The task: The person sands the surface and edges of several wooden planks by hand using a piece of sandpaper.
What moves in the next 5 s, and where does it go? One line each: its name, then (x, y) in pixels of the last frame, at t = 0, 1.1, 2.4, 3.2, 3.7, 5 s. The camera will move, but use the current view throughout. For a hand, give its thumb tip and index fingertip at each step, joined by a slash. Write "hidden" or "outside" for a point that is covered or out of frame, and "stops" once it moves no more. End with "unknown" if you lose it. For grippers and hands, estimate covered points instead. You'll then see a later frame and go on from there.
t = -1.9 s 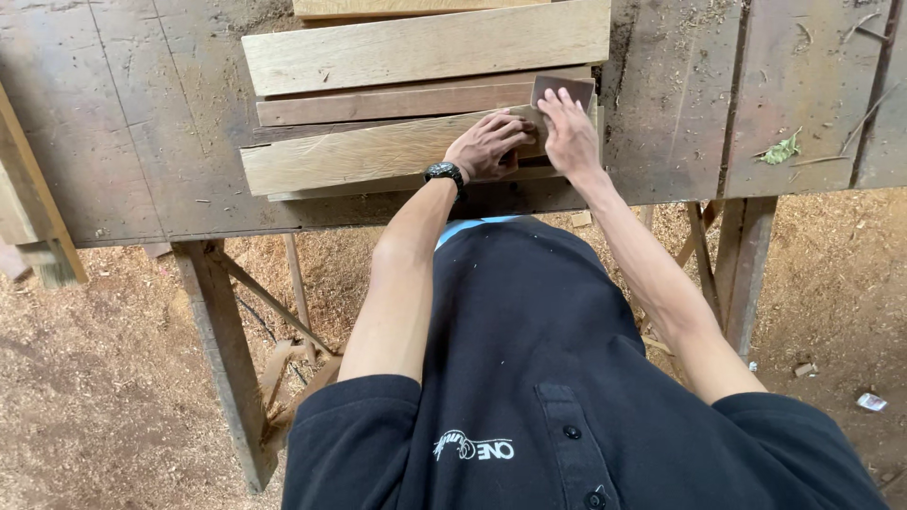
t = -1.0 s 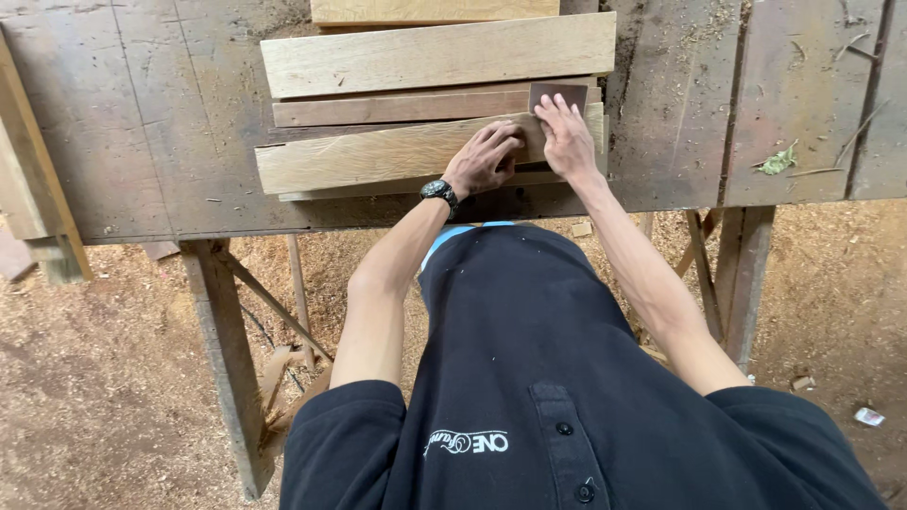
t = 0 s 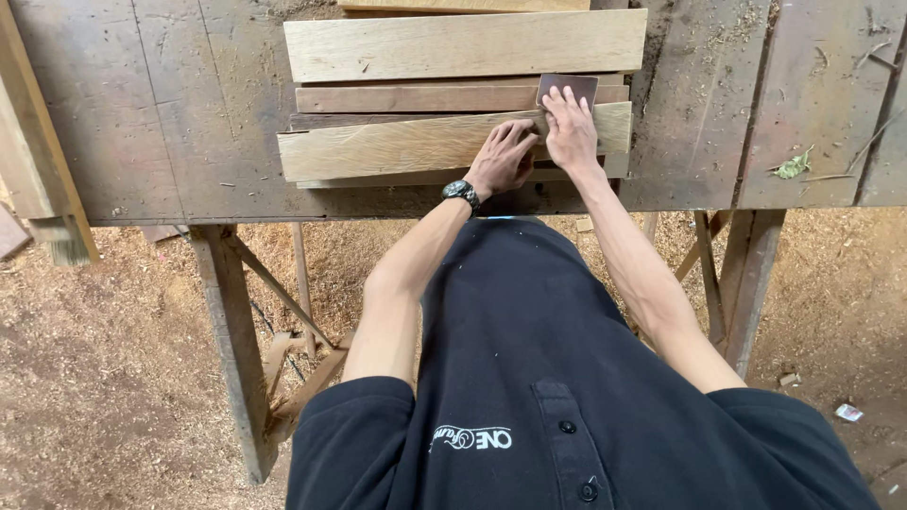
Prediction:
dark brown sandpaper piece: (567, 93) (559, 122) (559, 121) (509, 126) (504, 125) (581, 124)
light tan grained wooden plank: (453, 142) (455, 149) (463, 153) (470, 153) stops
left hand: (526, 161)/(534, 137) (496, 177)/(497, 148) (469, 181)/(497, 155) (445, 178)/(474, 157) (441, 181)/(475, 157) (457, 176)/(461, 172)
right hand: (551, 116)/(544, 100) (545, 141)/(539, 125) (542, 139)/(534, 127) (505, 144)/(496, 131) (496, 143)/(491, 129) (555, 133)/(549, 119)

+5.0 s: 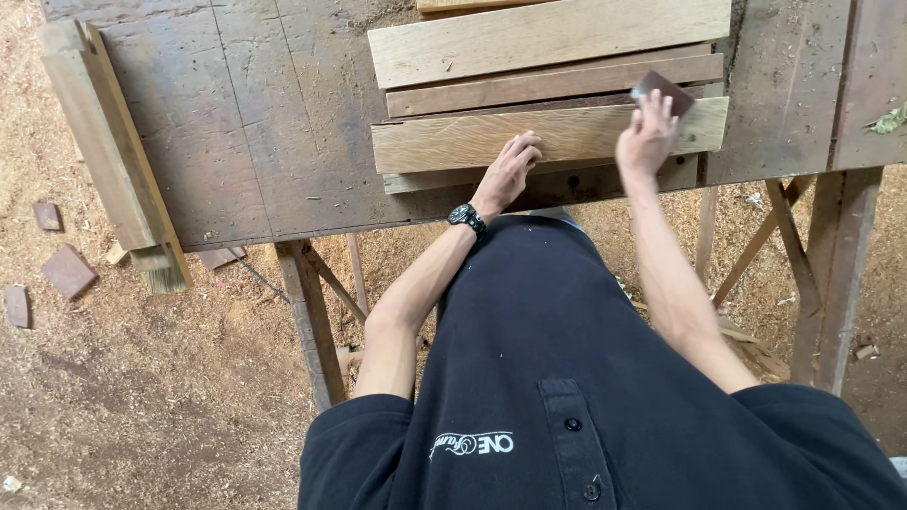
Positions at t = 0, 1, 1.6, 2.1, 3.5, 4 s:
dark brown sandpaper piece: (662, 98) (617, 93) (540, 103) (551, 96) (471, 102) (422, 107)
left hand: (532, 164)/(537, 159) (532, 161)/(535, 157) (527, 131)/(553, 100) (536, 119)/(550, 99) (480, 125)/(491, 107) (435, 123)/(447, 101)
right hand: (632, 110)/(625, 96) (592, 113)/(585, 101) (550, 133)/(545, 123) (601, 124)/(606, 96) (597, 116)/(598, 93) (607, 115)/(606, 91)

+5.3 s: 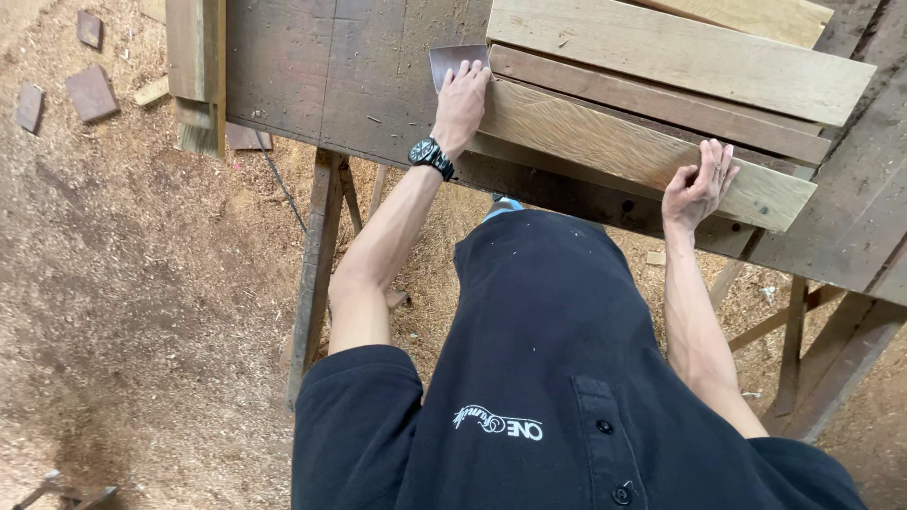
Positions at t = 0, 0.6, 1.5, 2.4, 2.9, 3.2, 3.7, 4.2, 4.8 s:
dark brown sandpaper piece: (459, 68) (463, 66) (467, 62) (457, 70) (467, 70) (462, 72) (462, 83) stops
light tan grained wooden plank: (635, 150) (638, 152) (651, 146) (643, 145) (647, 147) (649, 147) (651, 147) (657, 148) (647, 154)
left hand: (469, 81)/(483, 65) (475, 88)/(493, 63) (482, 91)/(502, 63) (467, 79)/(473, 60) (470, 84)/(474, 66) (472, 88)/(478, 63) (476, 93)/(477, 67) (476, 102)/(480, 75) (471, 104)/(472, 74)
right hand: (696, 167)/(705, 141) (694, 169)/(704, 143) (649, 138)/(663, 115) (650, 137)/(664, 114) (654, 139)/(667, 116) (654, 139)/(667, 116) (656, 135)/(669, 112) (657, 135)/(671, 112) (530, 156)/(541, 109)

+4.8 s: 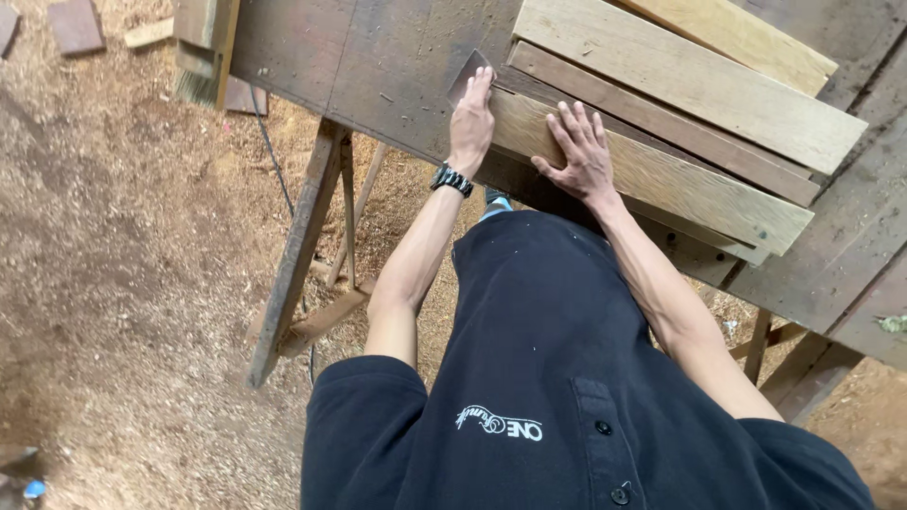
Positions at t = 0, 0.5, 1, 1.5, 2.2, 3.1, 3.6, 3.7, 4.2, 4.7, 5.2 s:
dark brown sandpaper piece: (472, 79) (475, 69) (482, 68) (491, 54) (485, 62) (485, 69) (482, 65) (486, 55) (487, 59) (492, 52) (483, 57)
left hand: (480, 98)/(486, 68) (490, 89)/(496, 60) (495, 86)/(505, 58) (501, 69)/(515, 41) (496, 80)/(505, 50) (492, 93)/(506, 58) (495, 83)/(507, 51) (496, 75)/(506, 45) (499, 73)/(506, 44) (501, 61)/(506, 43) (495, 65)/(502, 39)
right hand: (532, 159)/(550, 114) (534, 149)/(561, 102) (539, 149)/(563, 106) (540, 148)/(562, 106) (539, 146)/(561, 103) stops

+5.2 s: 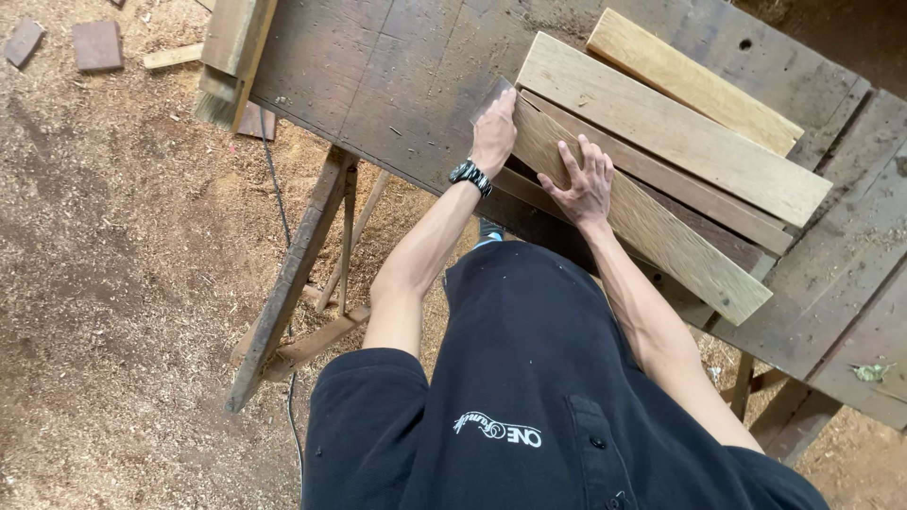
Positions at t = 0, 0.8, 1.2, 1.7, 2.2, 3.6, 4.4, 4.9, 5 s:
dark brown sandpaper piece: (493, 102) (502, 95) (509, 87) (510, 94) (497, 108) (502, 107) (495, 121) (495, 123) (501, 115)
light tan grained wooden plank: (636, 210) (639, 212) (645, 214) (648, 226) (640, 222) (648, 232) stops
left hand: (503, 110)/(511, 89) (510, 106)/(518, 82) (512, 102)/(519, 85) (520, 105)/(527, 86) (502, 120)/(514, 97) (514, 123)/(523, 92) (504, 132)/(514, 105) (507, 138)/(515, 108) (511, 130)/(519, 101)
right hand: (540, 179)/(562, 143) (542, 179)/(565, 143) (543, 179)/(567, 143) (547, 184)/(571, 147) (542, 187)/(565, 152) (545, 195)/(567, 158) stops

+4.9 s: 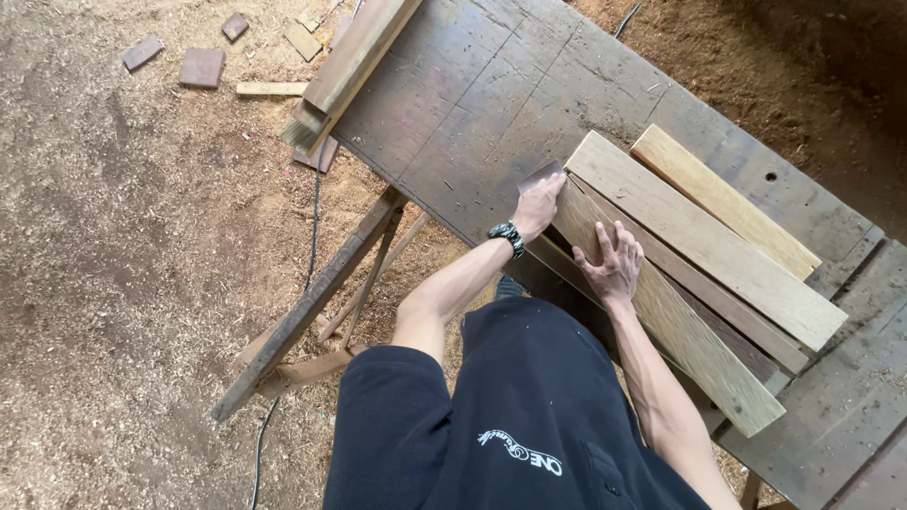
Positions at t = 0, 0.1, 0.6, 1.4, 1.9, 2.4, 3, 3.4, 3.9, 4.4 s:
light tan grained wooden plank: (665, 305) (666, 304) (666, 304) (668, 301) (664, 300) (666, 292) (664, 282) (670, 280) (665, 284) (659, 284)

